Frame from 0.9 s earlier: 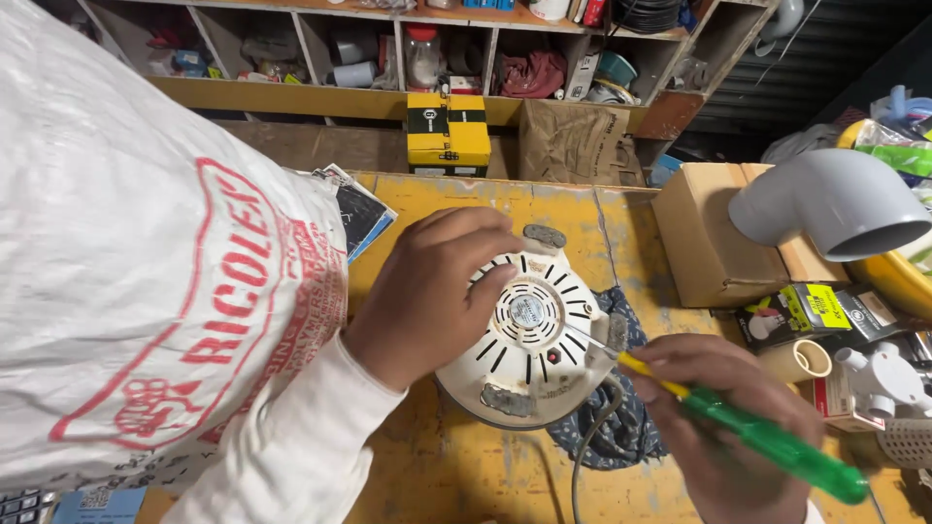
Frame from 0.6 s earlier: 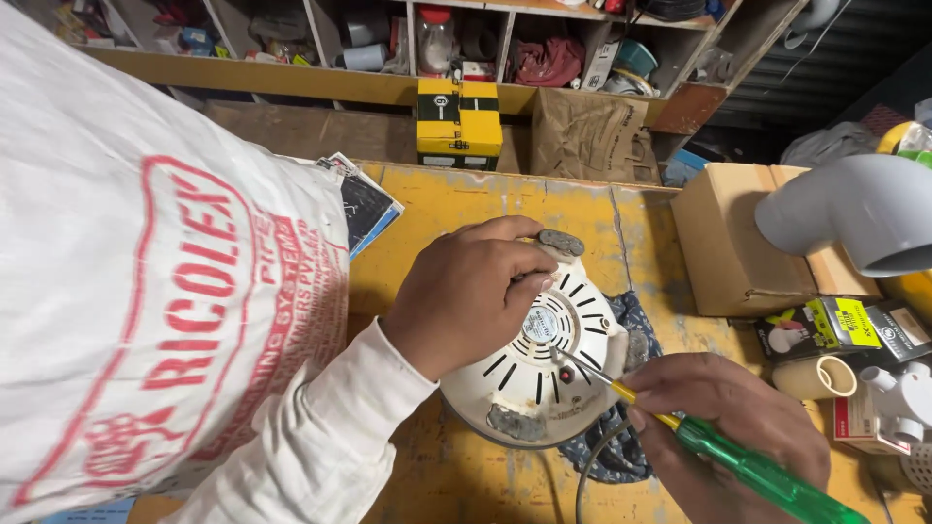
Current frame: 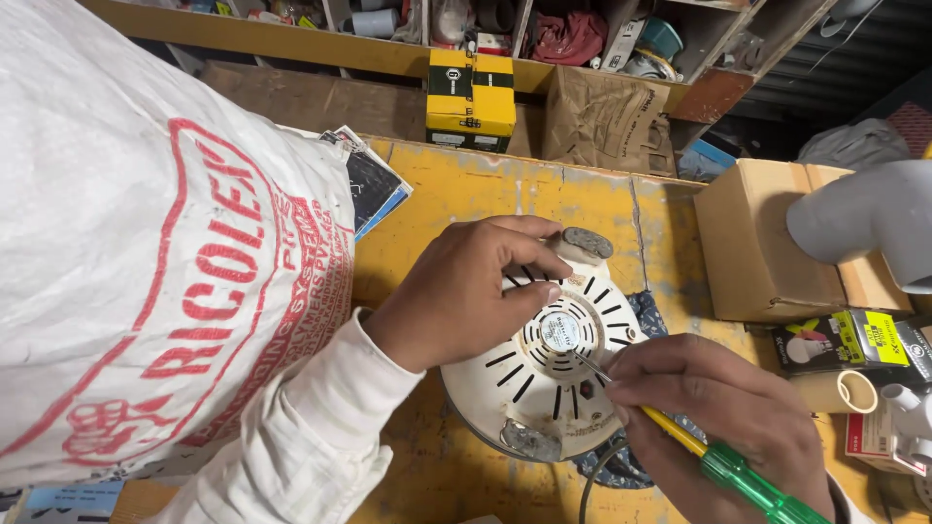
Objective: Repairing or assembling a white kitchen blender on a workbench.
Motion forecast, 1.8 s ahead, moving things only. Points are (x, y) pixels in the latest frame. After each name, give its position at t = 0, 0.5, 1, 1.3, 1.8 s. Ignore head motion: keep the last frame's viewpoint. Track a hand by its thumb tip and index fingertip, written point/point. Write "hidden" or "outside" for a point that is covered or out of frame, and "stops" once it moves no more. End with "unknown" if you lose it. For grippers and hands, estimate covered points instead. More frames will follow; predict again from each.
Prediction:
green and yellow screwdriver: (709, 457) (769, 380) (633, 470) (622, 472) (610, 481)
left hand: (551, 295)/(559, 276) (517, 394)/(514, 355) (507, 431)/(513, 386) (510, 430)/(513, 386) (512, 425)/(516, 386)
right hand: (626, 419)/(623, 393) (653, 360)/(668, 347) (582, 413)/(618, 424) (570, 427)/(604, 432) (564, 432)/(595, 440)

